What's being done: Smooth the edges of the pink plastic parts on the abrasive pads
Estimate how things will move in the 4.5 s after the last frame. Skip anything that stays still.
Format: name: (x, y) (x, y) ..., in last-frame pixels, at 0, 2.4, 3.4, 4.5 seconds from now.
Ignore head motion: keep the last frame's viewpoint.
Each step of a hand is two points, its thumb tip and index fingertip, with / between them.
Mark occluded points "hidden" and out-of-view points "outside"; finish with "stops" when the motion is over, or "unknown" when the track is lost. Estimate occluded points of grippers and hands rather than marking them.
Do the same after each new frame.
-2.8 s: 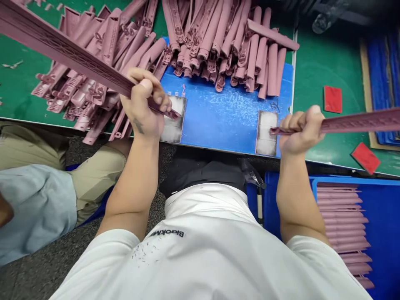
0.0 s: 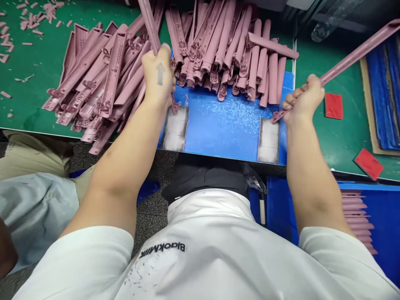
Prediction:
long pink plastic part: (338, 69) (338, 117) (349, 85) (359, 135)
long pink plastic part: (153, 37) hidden (143, 57) (125, 82)
right hand: (306, 85)/(306, 90) (303, 109)/(282, 125) (321, 89)/(302, 110) (329, 101)/(309, 129)

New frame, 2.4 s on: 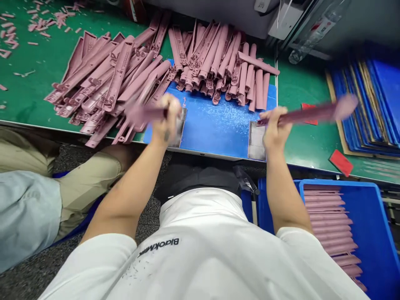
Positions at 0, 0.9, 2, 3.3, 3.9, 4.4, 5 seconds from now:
long pink plastic part: (308, 114) (314, 91) (326, 130) (326, 139) (285, 104) (336, 183) hidden
long pink plastic part: hidden (149, 57) (129, 78) (110, 67) (165, 66) (123, 149) hidden
right hand: (281, 107)/(267, 123) (295, 94)/(283, 112) (301, 103)/(289, 128) (290, 114)/(282, 138) (280, 98)/(275, 124) (290, 151)/(277, 150) (265, 84)/(261, 83)

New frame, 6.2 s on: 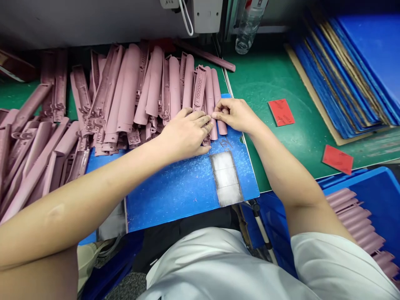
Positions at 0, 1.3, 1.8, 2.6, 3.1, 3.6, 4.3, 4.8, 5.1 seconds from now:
long pink plastic part: hidden hidden (186, 148) (90, 195) outside outside stops
long pink plastic part: hidden hidden hidden hidden hidden hidden (45, 193) outside (34, 245)
left hand: (207, 143)/(217, 126) (124, 226)/(126, 218) (156, 235)/(188, 189) outside/(100, 233) outside (119, 220)/(128, 204) (114, 241)/(121, 233) (1, 292)/outside (61, 285)/(106, 242)
right hand: (212, 116)/(215, 116) (216, 137)/(215, 119) (214, 210)/(203, 206) (175, 235)/(140, 260) (184, 207)/(165, 214) (197, 154)/(203, 146) (30, 191)/(68, 192) outside/(45, 192) outside/(58, 224)

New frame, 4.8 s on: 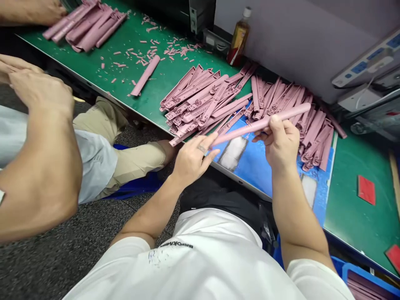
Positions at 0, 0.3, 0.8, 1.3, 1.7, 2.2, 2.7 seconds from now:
long pink plastic part: (259, 125) (294, 149) (353, 176) (398, 195) outside (384, 191) (369, 185)
long pink plastic part: hidden hidden (225, 82) (256, 107) (246, 100) (271, 103) (262, 105)
left hand: (215, 150)/(215, 133) (240, 169)/(243, 169) (228, 83)/(212, 92) (272, 119)/(245, 131) (268, 113)/(242, 133) (280, 116)/(248, 132) (270, 111)/(248, 131)
right hand: (275, 112)/(269, 129) (293, 145)/(279, 146) (327, 171)/(309, 186) (365, 176)/(350, 195) (370, 175)/(354, 196) unknown

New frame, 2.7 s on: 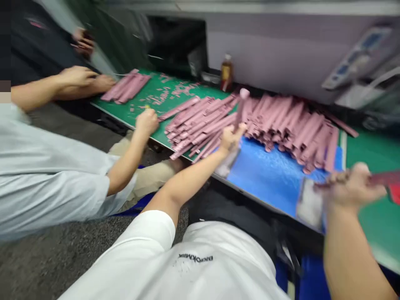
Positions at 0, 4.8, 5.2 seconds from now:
long pink plastic part: (369, 181) (399, 224) outside
long pink plastic part: (239, 117) hidden (238, 131)
right hand: (352, 167)/(354, 192) (355, 220)/(352, 212) (388, 196)/(363, 212)

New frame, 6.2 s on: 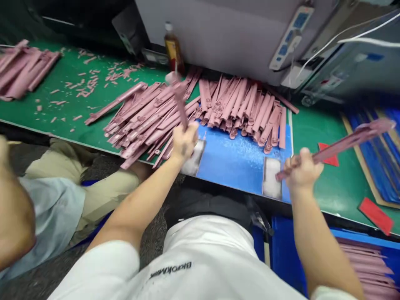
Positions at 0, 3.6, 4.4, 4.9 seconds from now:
long pink plastic part: (334, 149) (294, 249) hidden hidden
long pink plastic part: (181, 108) (161, 220) hidden hidden
left hand: (203, 108)/(187, 129) (190, 174)/(193, 176) (248, 151)/(259, 149) (199, 156)/(207, 152)
right hand: (305, 132)/(305, 156) (282, 197)/(271, 192) (272, 118)/(266, 110) (261, 126)/(262, 121)

